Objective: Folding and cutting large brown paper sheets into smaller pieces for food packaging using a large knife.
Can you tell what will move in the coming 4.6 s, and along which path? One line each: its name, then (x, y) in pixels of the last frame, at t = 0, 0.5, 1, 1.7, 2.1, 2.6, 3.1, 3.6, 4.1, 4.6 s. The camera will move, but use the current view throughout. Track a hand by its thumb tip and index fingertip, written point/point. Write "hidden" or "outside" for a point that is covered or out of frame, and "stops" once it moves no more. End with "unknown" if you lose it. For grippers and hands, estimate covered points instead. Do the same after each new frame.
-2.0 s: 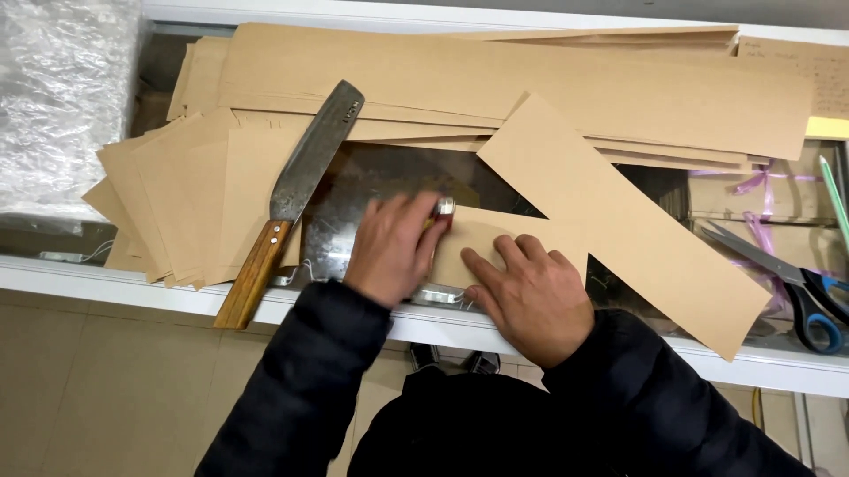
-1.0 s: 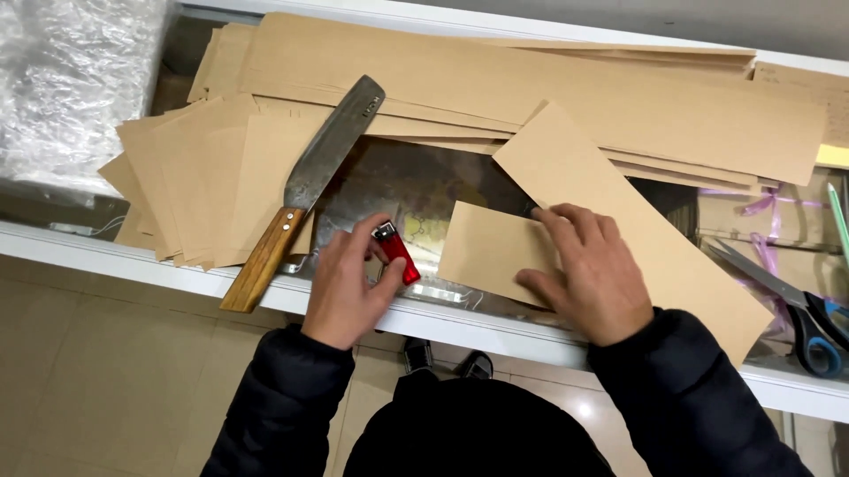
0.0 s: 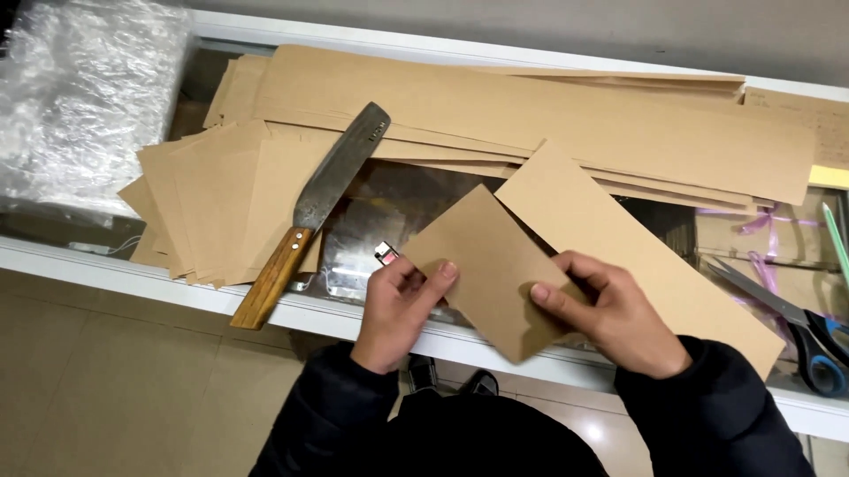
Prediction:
large knife with wooden handle: (314, 208) (314, 208) (314, 209) (393, 254) (392, 258) (393, 258) (446, 256) (463, 249) (414, 263) (463, 255)
folded brown paper sheet: (494, 272) (514, 282) (559, 272) (597, 261) (594, 263) (591, 263) (545, 276) (543, 285) (584, 286) (543, 289)
left hand: (454, 269)/(449, 263) (425, 260)/(420, 243) (307, 258)/(283, 227) (371, 297)/(349, 264) (370, 299)/(350, 264) (370, 299)/(351, 264) (428, 297)/(404, 256) (438, 288)/(423, 253) (393, 299)/(370, 260) (445, 286)/(421, 254)
right hand: (520, 298)/(521, 288) (502, 297)/(517, 309) (561, 272)/(542, 285) (602, 264)/(582, 272) (597, 266)/(578, 275) (596, 265)/(574, 271) (550, 280)/(536, 281) (531, 294)/(546, 308) (595, 292)/(594, 305) (551, 297)/(540, 306)

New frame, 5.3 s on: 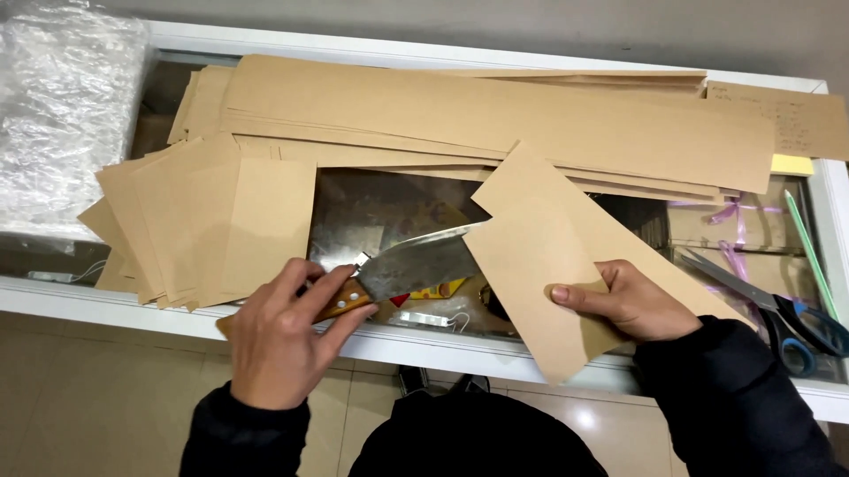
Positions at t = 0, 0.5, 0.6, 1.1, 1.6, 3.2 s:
large knife with wooden handle: (390, 272) (423, 270) (415, 268) (419, 276) (410, 267) hidden
folded brown paper sheet: (545, 286) (521, 301) (527, 300) (519, 306) (518, 312) (349, 211)
left hand: (372, 309)/(347, 270) (404, 303)/(382, 264) (393, 305)/(371, 264) (399, 315)/(376, 271) (391, 306)/(369, 262) (310, 264)/(292, 246)
right hand: (553, 293)/(545, 305) (532, 309)/(524, 317) (538, 308)/(530, 318) (530, 316)/(526, 321) (530, 323)/(528, 332) (477, 233)/(452, 220)

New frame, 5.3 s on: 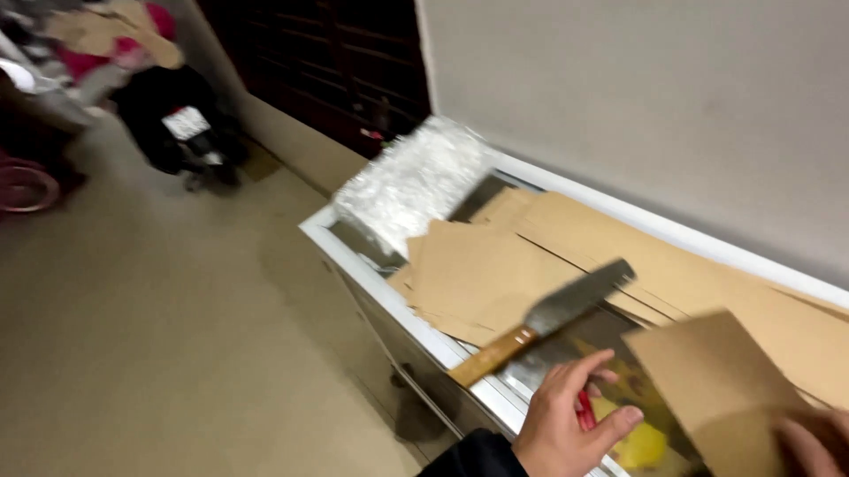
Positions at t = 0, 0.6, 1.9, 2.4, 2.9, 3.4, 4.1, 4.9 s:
long brown paper strip: hidden (665, 444) outside outside outside outside outside (734, 475)
left hand: (634, 412)/(615, 358) (546, 337)/(520, 371) outside outside/(694, 429) (645, 462)/(661, 419) (645, 462)/(661, 420) (654, 467)/(662, 423) outside/(680, 422)

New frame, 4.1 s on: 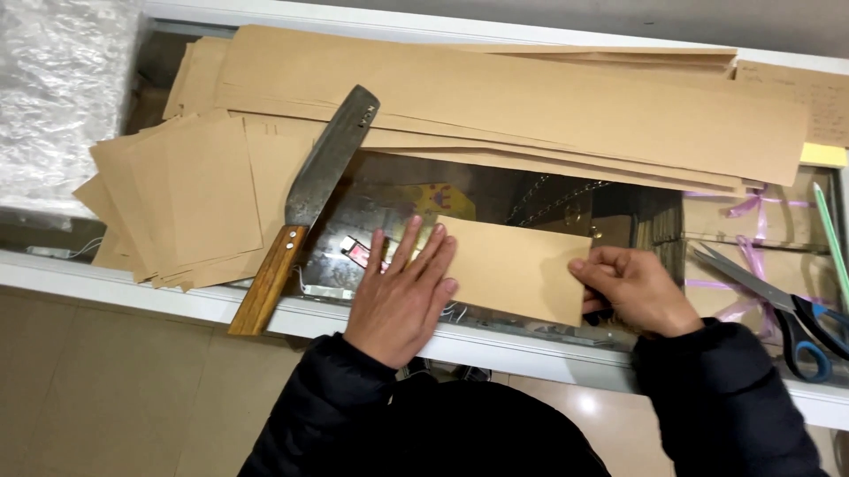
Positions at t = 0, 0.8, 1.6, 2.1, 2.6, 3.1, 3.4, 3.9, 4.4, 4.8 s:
red lighter: (363, 258) (363, 258) (385, 247) (404, 240) (432, 234) (439, 202) (432, 244) (420, 292) (441, 197) (433, 244)
left hand: (455, 286)/(452, 240) (470, 291)/(462, 232) (398, 261)/(371, 221) (412, 253)/(402, 233) (432, 244)/(438, 228) (435, 213)/(435, 201) (431, 256)/(435, 242) (415, 301)/(424, 282) (438, 211)/(434, 203) (433, 255)/(433, 248)
right hand: (571, 266)/(572, 280) (479, 270)/(474, 243) (472, 278)/(471, 246) (466, 282)/(463, 248) (448, 303)/(447, 260) (449, 298)/(450, 258) (454, 300)/(460, 250) (451, 306)/(463, 252) (453, 302)/(462, 249) (457, 300)/(466, 251)

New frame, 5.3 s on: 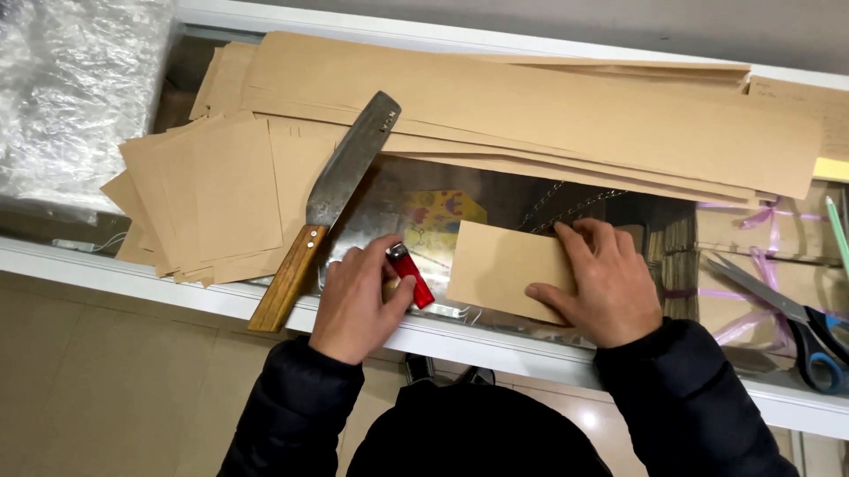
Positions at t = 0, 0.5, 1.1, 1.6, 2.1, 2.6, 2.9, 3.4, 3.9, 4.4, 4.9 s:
large knife with wooden handle: (326, 203) (326, 203) (326, 203) (326, 202) (398, 230) (419, 242) (418, 241) (417, 241) (435, 243) (478, 245) (456, 253)
long brown paper strip: (520, 273) (531, 272) (514, 307) (576, 267) (615, 261) (628, 261) (629, 260) (624, 258) (597, 258) (553, 281) (577, 279)
left hand: (411, 286)/(400, 241) (413, 273)/(387, 227) (462, 283)/(462, 278) (323, 254)/(298, 218) (386, 276)/(359, 238) (399, 285)/(380, 249) (398, 283)/(377, 247) (398, 282)/(377, 247) (413, 281)/(394, 247) (448, 281)/(438, 245) (427, 290)/(414, 250)
right hand: (528, 286)/(560, 228) (560, 264)/(572, 257) (537, 318)/(528, 324) (587, 267)/(572, 286) (623, 262)/(602, 277) (639, 261)/(614, 277) (638, 259)/(613, 278) (635, 258)/(612, 276) (608, 267)/(596, 275) (548, 293)/(562, 306) (581, 293)/(587, 307)

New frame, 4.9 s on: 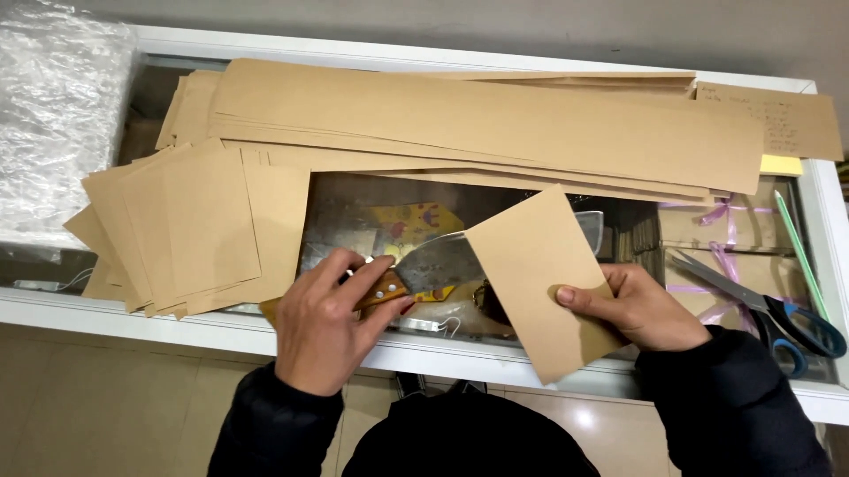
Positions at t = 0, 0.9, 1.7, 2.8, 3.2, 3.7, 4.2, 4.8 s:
large knife with wooden handle: (427, 265) (435, 273) (443, 274) (445, 273) (403, 274) (322, 255) (351, 264) (338, 268)
long brown paper strip: (548, 282) (529, 290) (516, 298) (515, 310) (527, 314) (554, 285) (547, 262) (436, 272)
left hand: (402, 304)/(386, 265) (417, 304)/(398, 268) (419, 304)/(401, 267) (424, 304)/(407, 263) (381, 310)/(361, 264) (314, 295)/(284, 265) (341, 305)/(314, 279) (371, 303)/(366, 255)
right hand: (552, 295)/(560, 309) (543, 305)/(536, 320) (531, 311)/(522, 322) (531, 323)/(524, 328) (544, 326)/(541, 334) (568, 297)/(560, 312) (571, 266)/(555, 263) (473, 312)/(457, 310)

